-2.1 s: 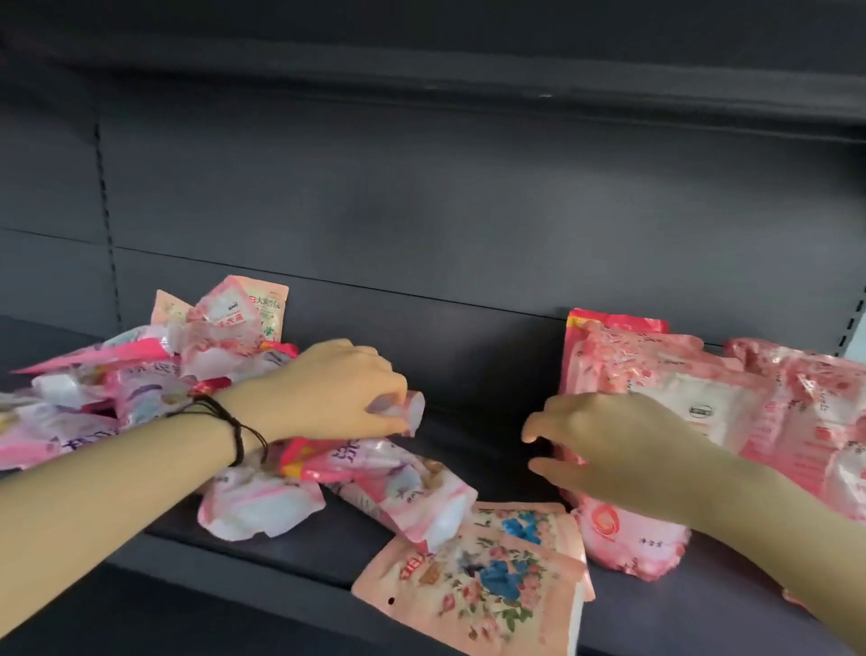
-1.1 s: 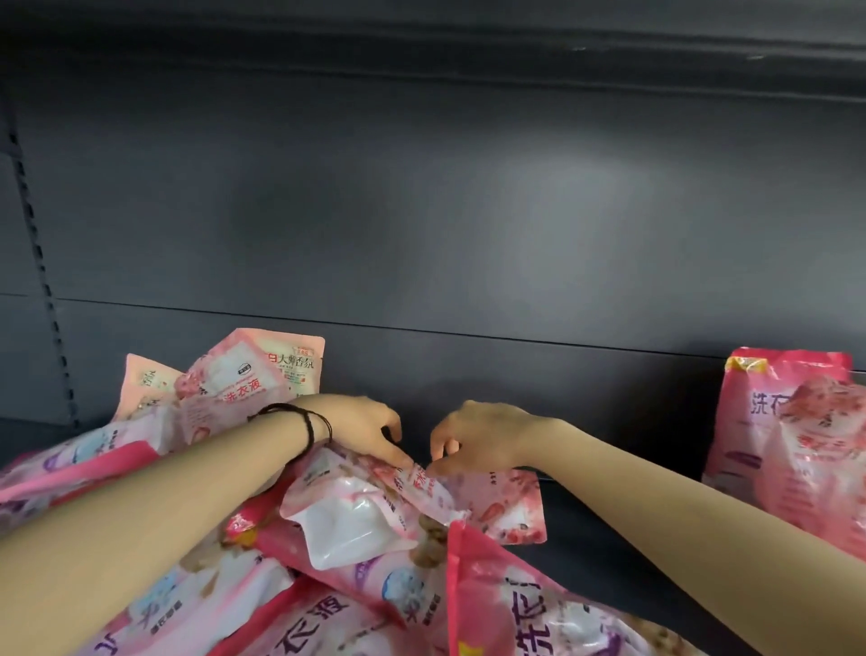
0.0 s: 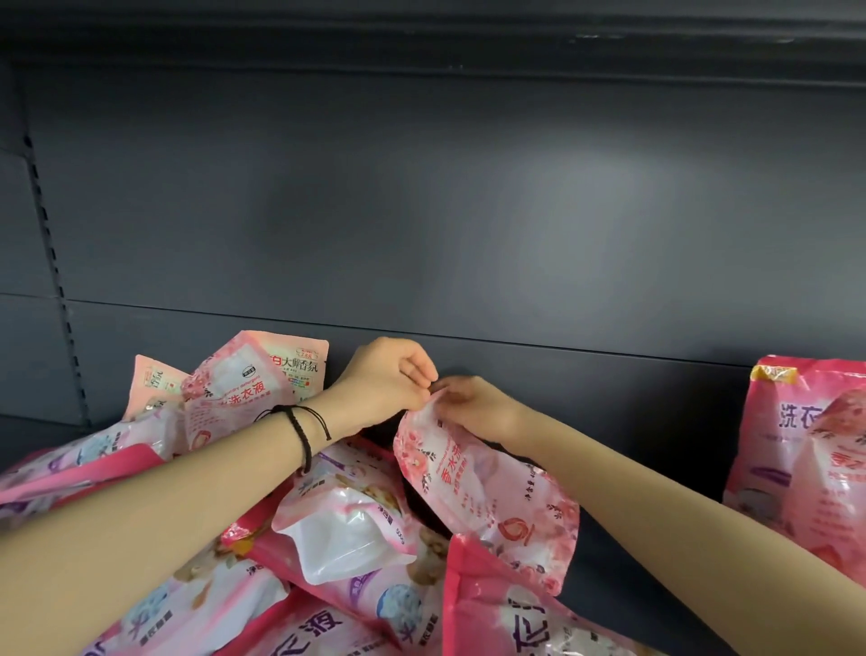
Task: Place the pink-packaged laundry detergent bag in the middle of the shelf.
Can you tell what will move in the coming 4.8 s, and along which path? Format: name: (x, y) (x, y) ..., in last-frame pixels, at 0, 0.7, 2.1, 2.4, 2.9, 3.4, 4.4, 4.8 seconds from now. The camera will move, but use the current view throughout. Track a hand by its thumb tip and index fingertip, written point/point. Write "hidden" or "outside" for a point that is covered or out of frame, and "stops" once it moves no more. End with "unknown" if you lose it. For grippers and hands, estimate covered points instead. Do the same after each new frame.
pink floral perfumed detergent pouch: (487, 494) (510, 443) (823, 433) outside outside outside outside outside
left hand: (420, 401)/(433, 382) (467, 379)/(491, 350) (793, 337)/(765, 331) outside outside outside outside outside
right hand: (445, 405)/(425, 404) (540, 350)/(526, 360) outside outside outside outside outside outside

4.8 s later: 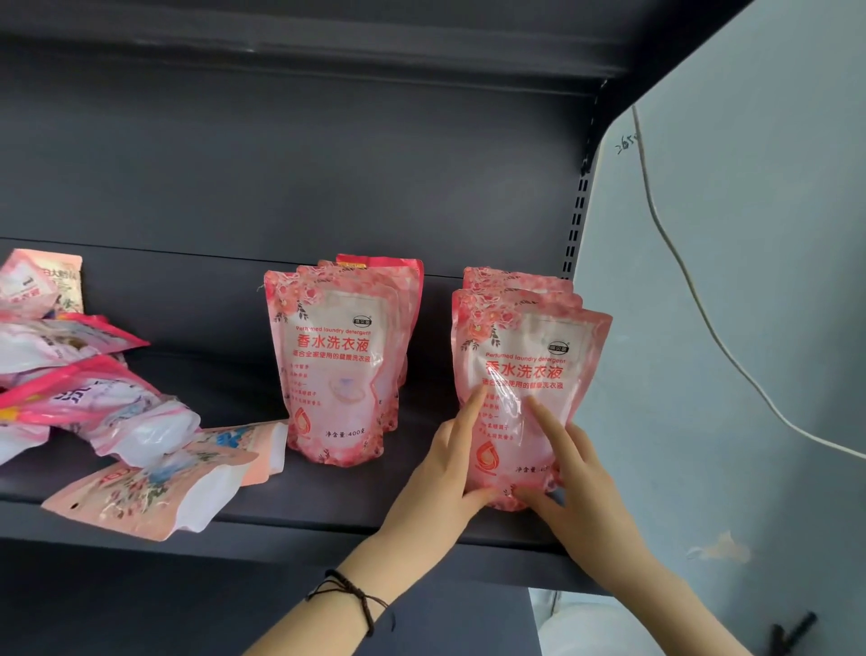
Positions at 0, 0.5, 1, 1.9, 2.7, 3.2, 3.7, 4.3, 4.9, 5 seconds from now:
pink baby-print detergent pouch: (101, 410) (101, 410) (101, 410) (101, 410) (49, 328) (63, 336) (87, 340) (66, 297) (261, 352) (294, 368)
left hand: (503, 488)/(486, 388) (442, 463)/(436, 431) (119, 419)/(118, 403) (26, 363)/(27, 373) (69, 271)/(56, 266) (49, 272)/(75, 303) (62, 301)/(96, 316) (11, 233)/(62, 264) (194, 272)/(241, 310) (234, 293)/(274, 324)
right hand: (514, 493)/(525, 402) (511, 451)/(522, 415) (239, 422)/(279, 409) (89, 343)/(107, 353) (132, 249)/(119, 261) (143, 288)/(128, 307) (158, 287)/(151, 309) (140, 250)/(151, 281) (322, 284)/(324, 316) (363, 306)/(359, 340)

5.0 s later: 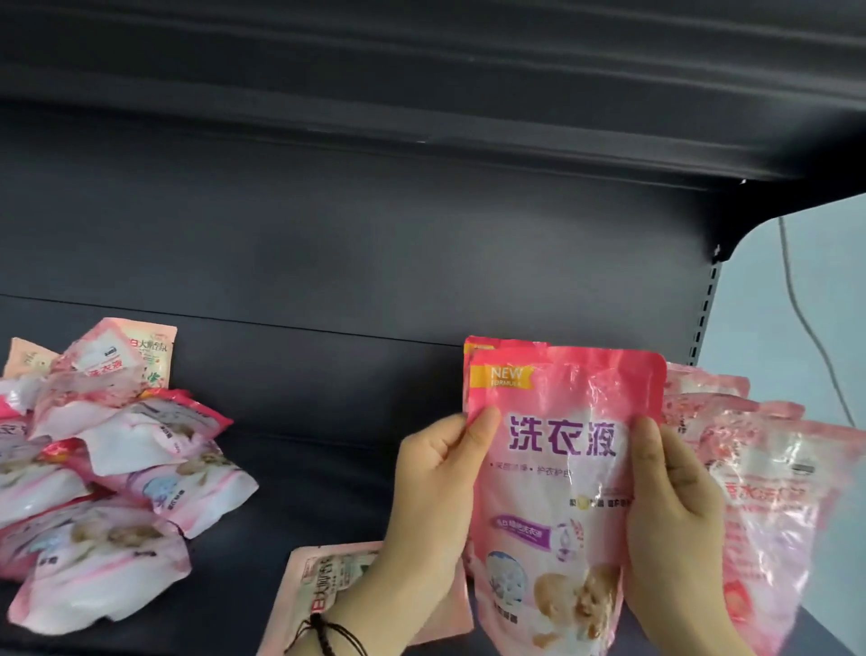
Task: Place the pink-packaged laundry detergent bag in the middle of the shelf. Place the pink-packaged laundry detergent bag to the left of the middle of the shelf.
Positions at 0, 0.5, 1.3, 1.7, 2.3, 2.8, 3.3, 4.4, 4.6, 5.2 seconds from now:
pink baby-print detergent pouch: (558, 500) (541, 524) (535, 511) (531, 514) (534, 508) (543, 492) stops
pink baby-print detergent pouch: (149, 433) (149, 433) (149, 433) (149, 433) (149, 433) (149, 433) (149, 433) (168, 441) (171, 431) (179, 377)
left hand: (496, 412)/(514, 441) (502, 433)/(504, 459) (498, 467)/(494, 423) (517, 603)/(494, 446) (519, 598)/(489, 444) (451, 577)/(449, 545) (163, 511)/(135, 499) (157, 400)/(149, 394) (160, 411)/(150, 392) (168, 327)/(183, 336)
right hand: (642, 429)/(610, 461) (628, 459)/(606, 500) (585, 503)/(618, 446) (519, 635)/(566, 484) (523, 630)/(565, 475) (543, 550)/(548, 519) (279, 507)/(303, 488) (213, 422)/(224, 442) (226, 410)/(217, 410) (227, 324)/(229, 334)

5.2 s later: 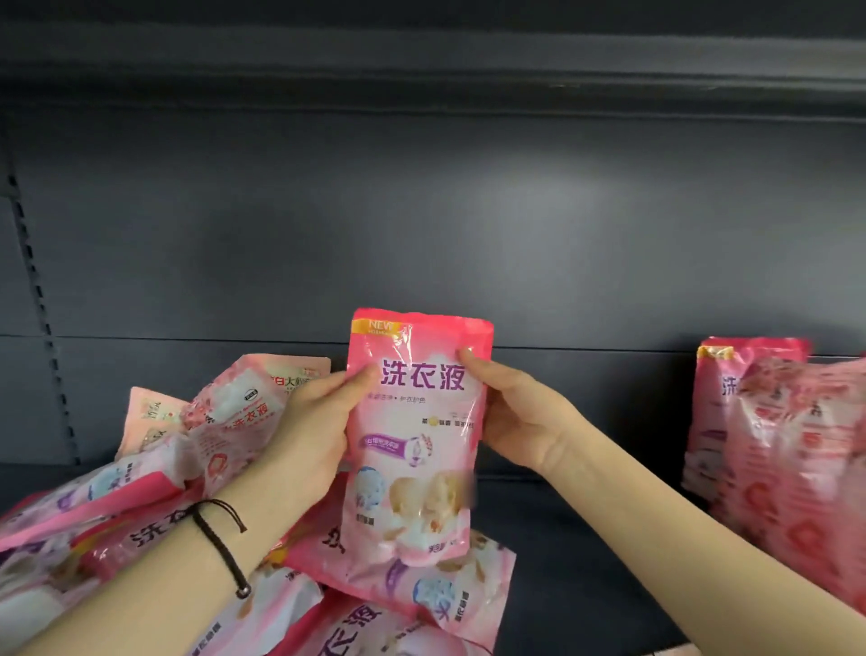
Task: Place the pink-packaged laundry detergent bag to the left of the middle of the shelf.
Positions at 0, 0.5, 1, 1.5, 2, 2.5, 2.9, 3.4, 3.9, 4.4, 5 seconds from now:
pink baby-print detergent pouch: (413, 436) (563, 398) (592, 423) (587, 421) (588, 411) stops
pink baby-print detergent pouch: (426, 579) (426, 579) (426, 579) (426, 579) (426, 579) (426, 579) (426, 579) (407, 550) (372, 466) (430, 494) (587, 451)
left hand: (383, 370)/(393, 378) (515, 344)/(524, 347) (550, 381)/(556, 382) (567, 454)/(552, 430) (552, 452)/(530, 444) (392, 487)/(373, 464) (264, 529)/(226, 510) (309, 519)/(281, 533) (327, 378)/(320, 396) (400, 479)/(404, 479) (548, 412)/(550, 424)
right hand: (453, 359)/(437, 367) (602, 318)/(592, 332) (624, 368)/(616, 377) (606, 442)/(620, 394) (627, 440)/(632, 436) (507, 467)/(551, 480) (370, 477)/(417, 475) (355, 466)/(370, 490) (419, 368)/(405, 387) (481, 441)/(464, 446) (626, 388)/(603, 394)

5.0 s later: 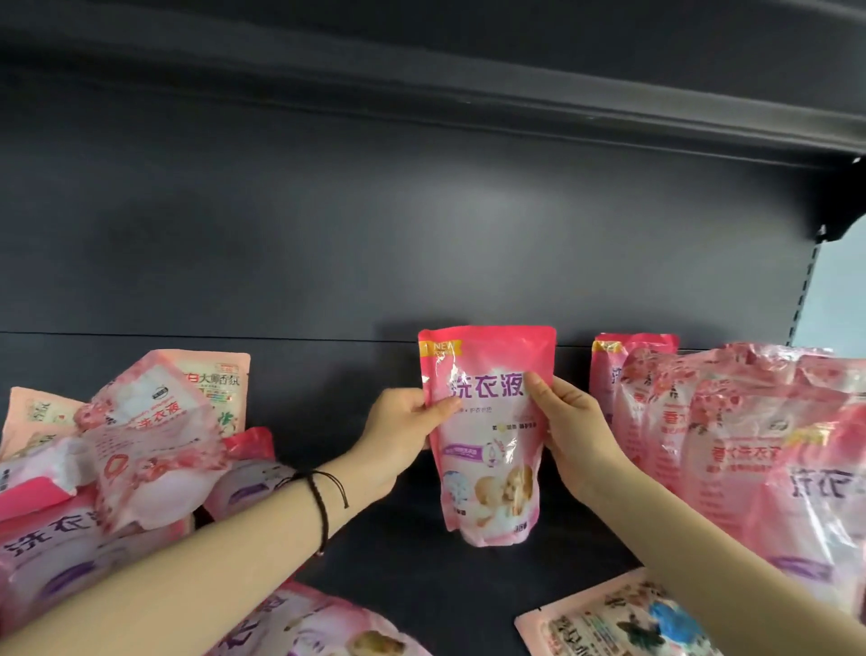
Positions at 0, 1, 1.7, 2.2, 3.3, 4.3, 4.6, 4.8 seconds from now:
pink baby-print detergent pouch: (487, 433) (503, 438) (506, 405) stops
small peach pouch with blue figure: (622, 625) (622, 625) outside (631, 585) (536, 498) (540, 476) stops
left hand: (457, 400)/(459, 412) (475, 474)/(453, 471) (569, 650)/(521, 578) (557, 557)/(513, 584) (508, 505)/(505, 483) (429, 565)/(381, 559) (262, 607)/(241, 608) outside
right hand: (524, 377)/(505, 383) (541, 438)/(555, 464) (592, 592)/(572, 571) (600, 501)/(591, 515) (570, 503)/(565, 509) (568, 557)/(600, 550) (406, 570)/(453, 594) (310, 522)/(322, 560)

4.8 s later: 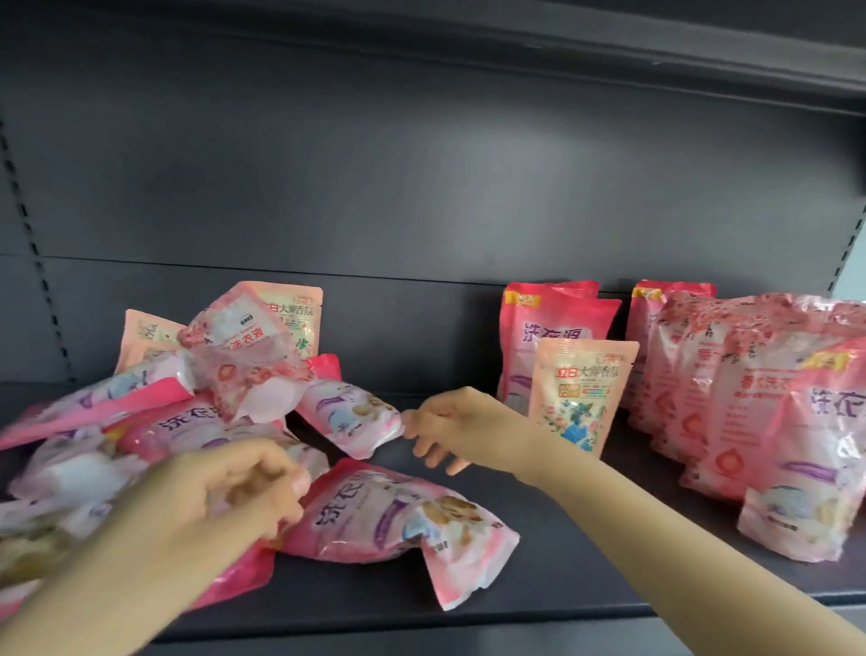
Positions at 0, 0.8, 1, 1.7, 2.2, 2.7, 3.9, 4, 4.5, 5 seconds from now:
pink baby-print detergent pouch: (399, 525) (451, 500) (456, 450) (582, 423) (606, 418) (591, 416) (601, 402) stops
left hand: (299, 498)/(310, 485) (389, 475)/(368, 474) (393, 410)/(366, 386) (548, 352)/(572, 357) (574, 359)/(590, 363) (538, 403)/(553, 404) (555, 463)/(507, 443) (519, 475)/(469, 449) (268, 426)/(233, 405) (200, 299)/(197, 316)
right hand: (399, 414)/(406, 446) (446, 400)/(445, 404) (484, 368)/(491, 375) (667, 352)/(625, 361) (685, 367)/(647, 372) (663, 418)/(661, 428) (633, 487)/(664, 486) (611, 481)/(640, 477) (368, 438)/(404, 426) (289, 305)/(306, 328)

